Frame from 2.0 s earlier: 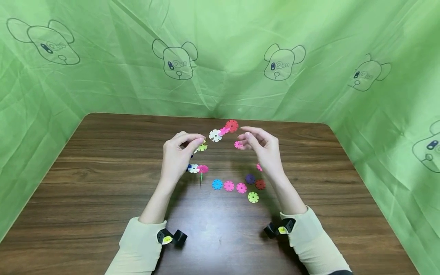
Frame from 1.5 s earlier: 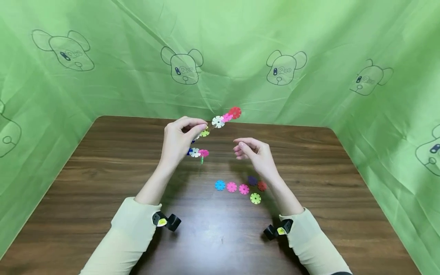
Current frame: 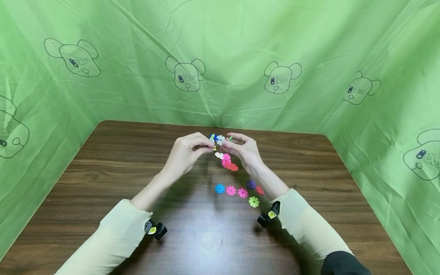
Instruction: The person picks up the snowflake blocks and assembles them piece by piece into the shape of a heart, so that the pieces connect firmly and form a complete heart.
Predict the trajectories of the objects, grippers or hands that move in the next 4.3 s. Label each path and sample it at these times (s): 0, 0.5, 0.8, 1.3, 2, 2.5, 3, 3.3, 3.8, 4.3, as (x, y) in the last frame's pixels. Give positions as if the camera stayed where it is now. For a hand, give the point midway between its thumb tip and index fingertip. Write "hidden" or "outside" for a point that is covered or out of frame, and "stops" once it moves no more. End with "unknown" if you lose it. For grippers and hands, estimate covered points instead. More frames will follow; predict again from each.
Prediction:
multicolored snowflake block chain: (215, 147) (216, 153) (218, 153) (220, 156) (216, 164) (215, 167) stops
left hand: (212, 149) (212, 156) (214, 157) (217, 162) (202, 140) (207, 145) (204, 149) stops
right hand: (224, 139) (229, 131) (231, 124) (224, 127) (212, 137) (207, 142) (214, 141) (231, 142) (238, 150) (240, 152)

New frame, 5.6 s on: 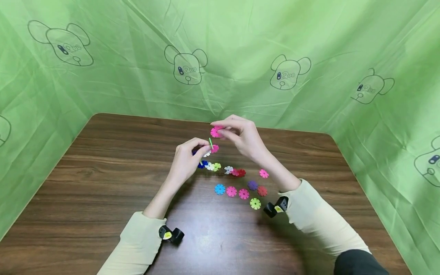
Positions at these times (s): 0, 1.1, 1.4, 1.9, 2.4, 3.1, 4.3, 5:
pink snowflake block: (216, 132) (209, 137) (207, 140) (207, 141) (204, 138) stops
purple snowflake block: (253, 185) (253, 185) (253, 185) (253, 185) (253, 185) (253, 185) (251, 170) (235, 148)
right hand: (214, 129) (207, 136) (206, 138) (207, 139) (228, 141) (250, 175) (248, 169) (233, 149)

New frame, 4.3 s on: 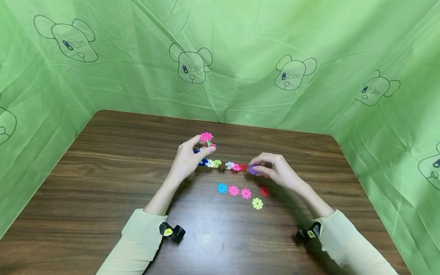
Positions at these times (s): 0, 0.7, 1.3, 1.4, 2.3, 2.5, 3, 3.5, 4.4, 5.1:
purple snowflake block: (254, 170) (239, 148) (225, 139) (223, 138) (219, 139) (219, 140) (219, 140) (218, 141) (218, 138) (216, 136)
right hand: (251, 169) (237, 149) (222, 140) (220, 139) (215, 140) (215, 140) (215, 141) (214, 142) (215, 136) (240, 164)

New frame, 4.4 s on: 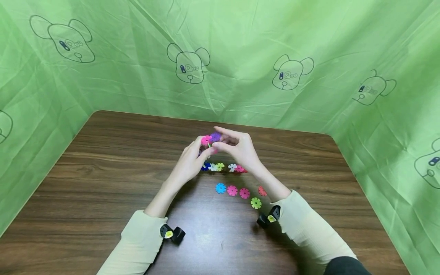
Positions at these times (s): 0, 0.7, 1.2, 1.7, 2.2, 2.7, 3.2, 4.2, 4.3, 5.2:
pink snowflake block: (245, 193) (245, 193) (245, 193) (245, 193) (245, 193) (243, 187) (239, 155) (229, 136) (229, 136) (224, 141)
right hand: (213, 136) (238, 164) (242, 187) (240, 196) (242, 196) (241, 190) (237, 156) (230, 135) (229, 135) (224, 141)

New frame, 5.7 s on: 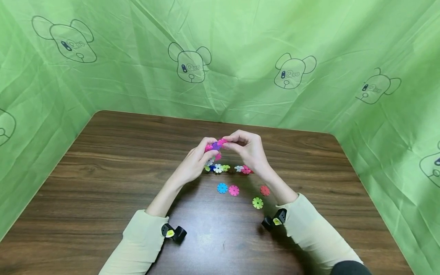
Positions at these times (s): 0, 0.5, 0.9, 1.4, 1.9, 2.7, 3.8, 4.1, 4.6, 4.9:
light blue snowflake block: (222, 188) (222, 188) (222, 188) (222, 188) (222, 188) (222, 190) (232, 156) (232, 151) (234, 142) (233, 141)
left hand: (216, 148) (215, 147) (213, 144) (210, 143) (209, 143) (210, 143) (213, 141) stops
right hand: (222, 143) (222, 140) (230, 144) (233, 164) (221, 185) (218, 193) (230, 158) (230, 152) (232, 143) (231, 140)

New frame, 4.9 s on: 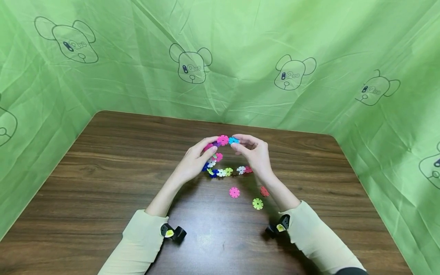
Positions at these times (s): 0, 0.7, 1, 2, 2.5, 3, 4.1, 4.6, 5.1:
red snowflake block: (265, 191) (265, 191) (265, 191) (265, 191) (265, 191) (265, 191) (266, 189) (263, 170) (253, 153)
right hand: (231, 140) (228, 141) (226, 141) (237, 143) (251, 161) (259, 179) (266, 191) (262, 171) (252, 154)

